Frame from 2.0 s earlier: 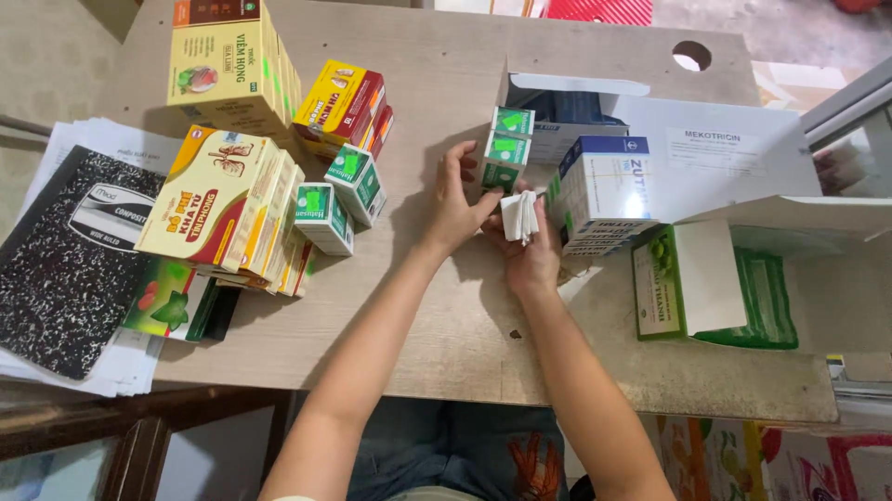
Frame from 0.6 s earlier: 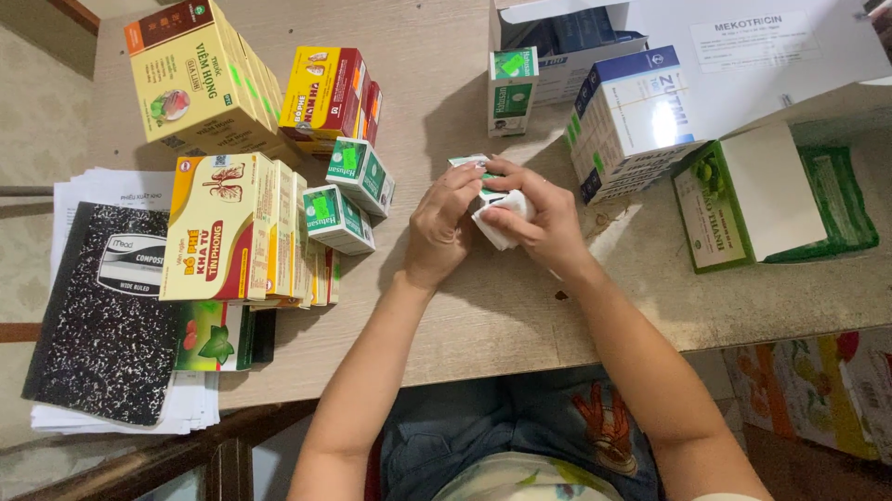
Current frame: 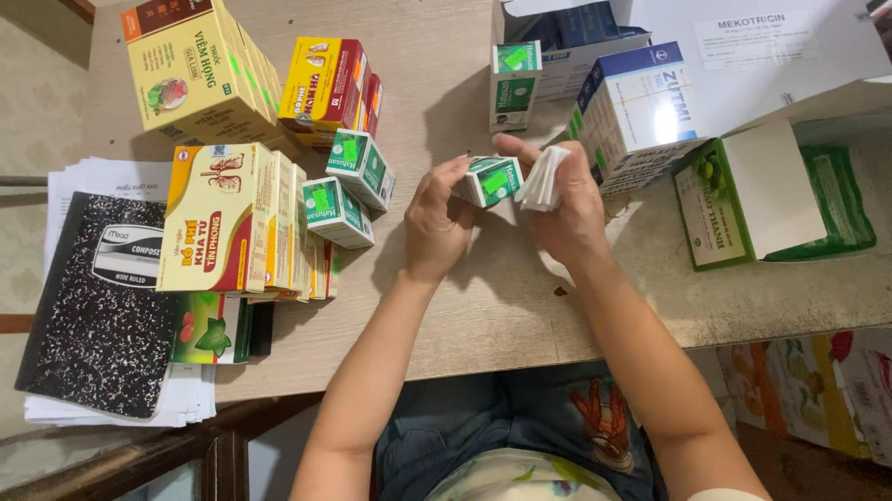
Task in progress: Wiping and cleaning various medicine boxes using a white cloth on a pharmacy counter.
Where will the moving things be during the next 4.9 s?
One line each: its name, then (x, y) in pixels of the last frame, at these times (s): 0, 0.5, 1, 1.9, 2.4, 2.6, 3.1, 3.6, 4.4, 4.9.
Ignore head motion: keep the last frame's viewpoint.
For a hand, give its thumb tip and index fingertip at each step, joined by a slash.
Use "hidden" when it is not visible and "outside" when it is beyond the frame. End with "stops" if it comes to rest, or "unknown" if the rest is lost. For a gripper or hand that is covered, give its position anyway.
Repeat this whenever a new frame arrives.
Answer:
folded white cloth: (544, 178) (530, 171) (560, 183) (541, 164) (490, 198) (493, 190) (457, 184) (465, 180) (462, 180) (501, 151)
green and white Hatusan box: (491, 182) (488, 188) (494, 187) (467, 176) (459, 206) (457, 205) (475, 180) (477, 178) (486, 176) (478, 172)
left hand: (470, 203)/(465, 167) (485, 204)/(478, 171) (486, 205)/(478, 170) (478, 202)/(455, 170) (487, 213)/(463, 184) (476, 217)/(458, 184) (460, 194)/(444, 184) (462, 196)/(446, 180) (455, 199)/(445, 158) (468, 204)/(448, 165)
right hand: (582, 155)/(553, 159) (519, 170)/(534, 162) (577, 175)/(582, 170) (557, 146)/(546, 136) (487, 194)/(503, 189) (486, 180)/(524, 152) (459, 208)/(446, 174) (471, 199)/(445, 185) (443, 222)/(443, 179) (471, 188)/(492, 142)

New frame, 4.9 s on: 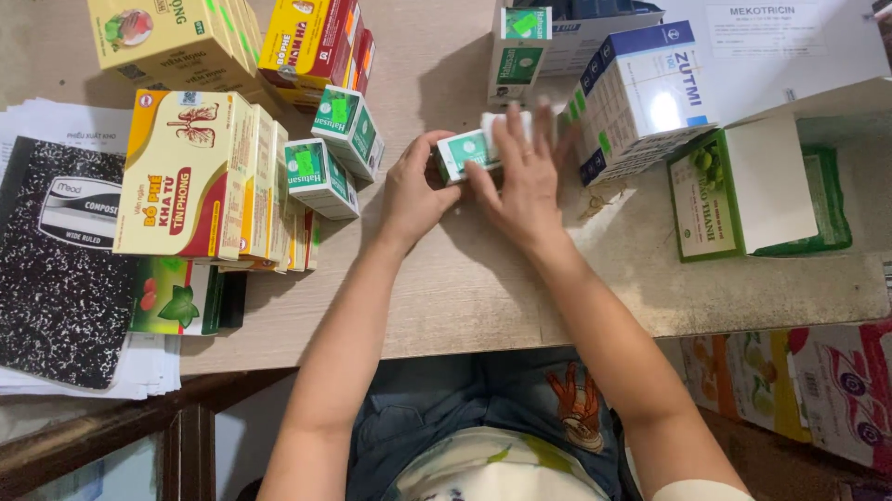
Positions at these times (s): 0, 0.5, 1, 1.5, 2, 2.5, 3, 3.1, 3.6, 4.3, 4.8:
folded white cloth: (507, 131) (497, 141) (559, 130) (552, 137) (500, 144) (500, 139) (524, 154) (510, 152) (481, 186) (482, 157) (488, 135)
green and white Hatusan box: (481, 150) (477, 153) (489, 169) (484, 164) (480, 161) (481, 161) (477, 163) (472, 165) (483, 152) (480, 153) (472, 159)
left hand: (468, 183)/(450, 140) (474, 185)/(452, 134) (466, 165)/(452, 153) (459, 197)/(444, 155) (464, 188)/(449, 160) (472, 186)/(448, 161) (472, 183)/(454, 155) (482, 203)/(452, 140) (467, 217)/(454, 149) (469, 200)/(446, 135) (457, 202)/(451, 141)
right hand: (472, 166)/(498, 120) (494, 157)/(504, 119) (588, 130)/(571, 105) (558, 148)/(565, 116) (515, 164)/(499, 130) (519, 154)/(502, 130) (542, 137)/(546, 126) (517, 145)/(545, 108) (487, 171)/(475, 154) (474, 180)/(468, 150) (481, 163)/(481, 137)

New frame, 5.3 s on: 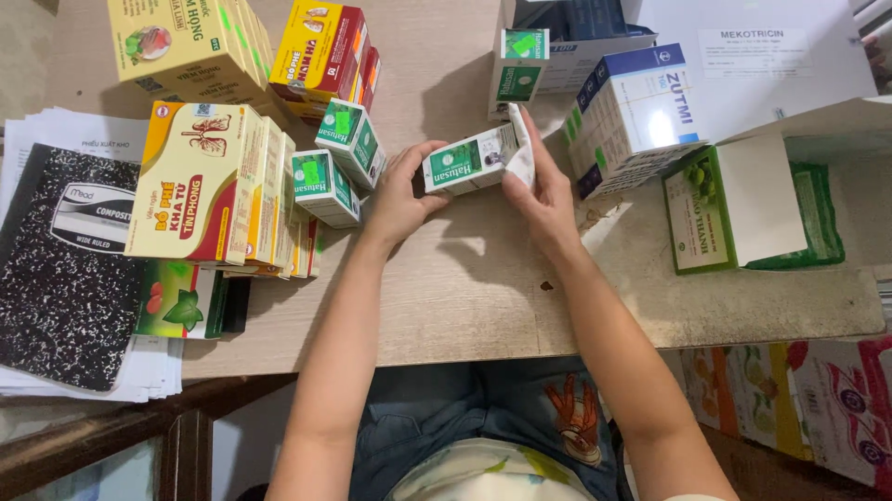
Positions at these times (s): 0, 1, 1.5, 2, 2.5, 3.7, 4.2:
folded white cloth: (521, 150) (531, 139) (546, 128) (526, 139) (559, 140) (562, 160) (481, 200)
green and white Hatusan box: (471, 160) (424, 104) (393, 114) stops
green and white Hatusan box: (519, 70) (519, 70) (525, 60) (477, 90) (480, 145) (488, 151) (487, 152)
left hand: (450, 203)/(444, 150) (434, 111)/(414, 35) (524, 96)/(518, 20) (490, 114)/(457, 80) (484, 167)/(458, 130) (486, 167)/(459, 134) (476, 172)/(477, 143)
right hand: (520, 168)/(528, 115) (528, 145)/(530, 128) (542, 138)/(548, 121) (596, 125)/(539, 112) (564, 146)/(574, 114) (564, 171)/(569, 137) (486, 186)/(470, 167)

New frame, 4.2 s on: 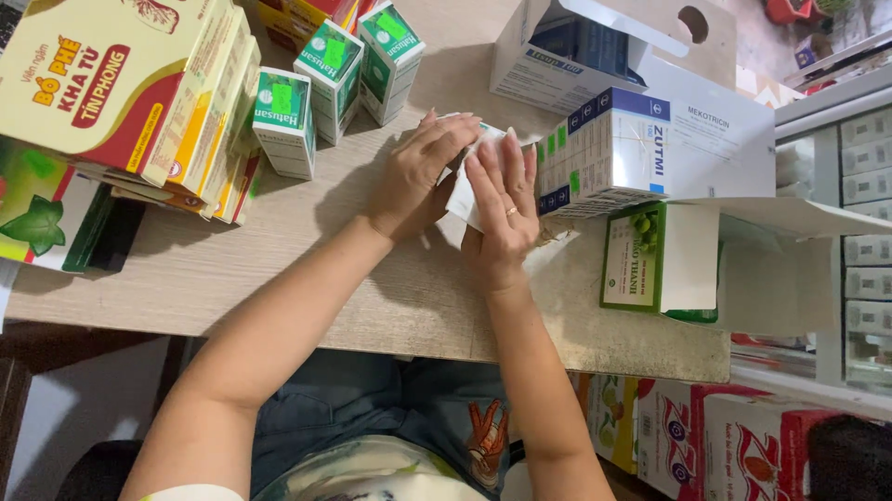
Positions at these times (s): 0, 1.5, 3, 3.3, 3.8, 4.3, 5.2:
folded white cloth: (470, 192) (533, 158) (448, 168) (515, 162) (466, 156) (454, 162) (548, 153)
green and white Hatusan box: (477, 143) (483, 149) (501, 161) (478, 166) (493, 160) (497, 158) (482, 163)
left hand: (461, 161)/(477, 130) (479, 170)/(474, 122) (437, 179)/(450, 148) (458, 192)/(456, 157) (441, 171)/(451, 149) (435, 175)/(450, 145) (453, 205)/(465, 128)
right hand: (479, 179)/(471, 153) (534, 173)/(547, 141) (436, 193)/(439, 164) (517, 165)/(523, 144) (457, 174)/(458, 147) (447, 183)/(445, 159) (545, 167)/(548, 140)

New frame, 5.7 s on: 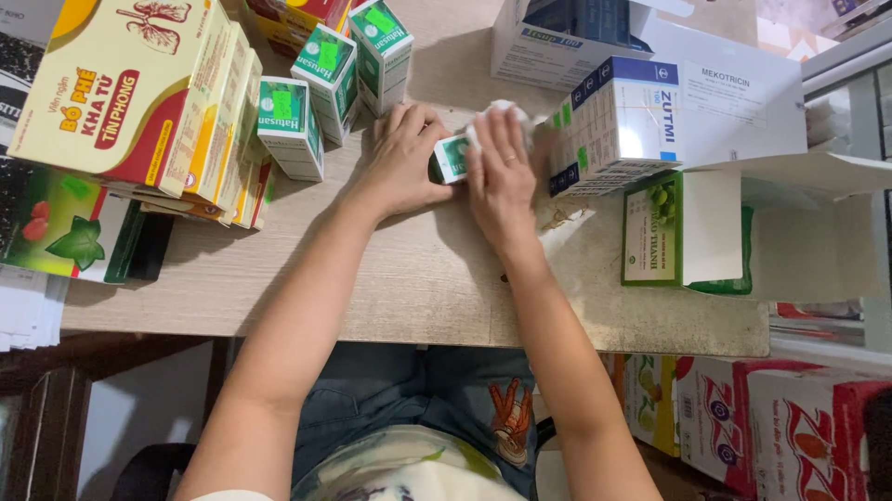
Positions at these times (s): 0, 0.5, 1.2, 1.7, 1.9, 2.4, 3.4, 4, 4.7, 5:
folded white cloth: (496, 122) (496, 150) (510, 134) (546, 124) (551, 123) (492, 132) (461, 139) (506, 118) (508, 121) (546, 130)
green and white Hatusan box: (460, 156) (477, 152) (475, 152) (476, 144) (469, 139) (459, 150) (474, 142) (459, 148) (461, 145) (470, 148)
left hand: (451, 194)/(446, 136) (442, 191)/(441, 144) (447, 193)/(441, 148) (457, 166)/(451, 133) (453, 151)/(449, 119) (441, 188)/(449, 138) (434, 183)/(438, 142) (442, 185)/(446, 141) (442, 182)/(451, 134) (444, 164)/(446, 125)
right hand: (473, 147)/(478, 117) (496, 153)/(498, 140) (502, 149)/(505, 128) (568, 149)/(548, 134) (591, 151)/(563, 123) (488, 153)/(498, 122) (466, 173)/(462, 136) (491, 144)/(499, 113) (499, 143)/(511, 116) (561, 149)/(548, 129)

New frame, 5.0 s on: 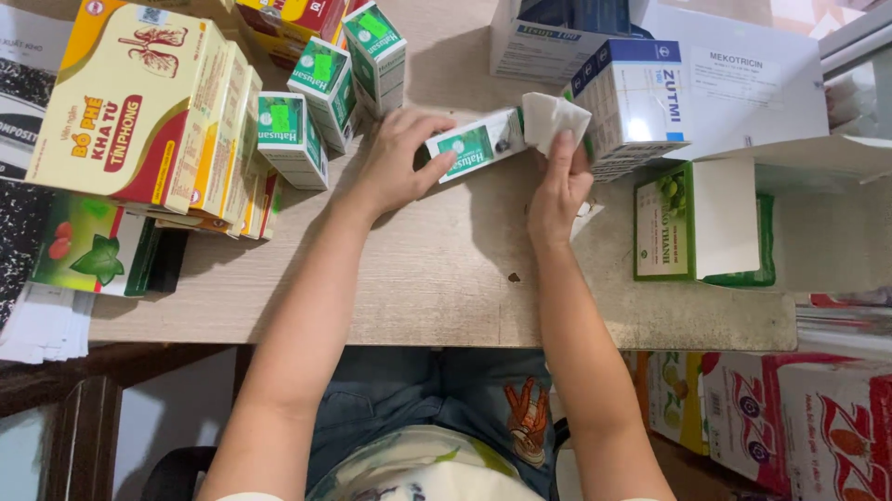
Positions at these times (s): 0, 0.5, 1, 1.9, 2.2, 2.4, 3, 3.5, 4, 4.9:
folded white cloth: (552, 121) (477, 117) (495, 142) (545, 130) (544, 134) (565, 113) (548, 114) (543, 126) (532, 128) (510, 130)
green and white Hatusan box: (475, 145) (450, 151) (470, 145) (481, 122) (482, 121) (481, 132) (484, 134) (489, 122) (469, 19) (373, 10)
left hand: (450, 163)/(450, 124) (452, 194)/(447, 98) (452, 193)/(447, 98) (454, 157)/(452, 95) (453, 161)/(453, 102) (447, 167)/(454, 102) (451, 166)/(454, 114) (470, 150)/(459, 74) (474, 56)/outside (470, 94)/(479, 61)
right hand: (568, 139)/(556, 120) (447, 164)/(459, 118) (495, 151)/(498, 131) (536, 139)/(519, 125) (543, 140)/(526, 130) (561, 143)/(553, 119) (525, 145)/(520, 145) (529, 134)/(530, 128) (520, 138)/(530, 120) (512, 137)/(505, 125)

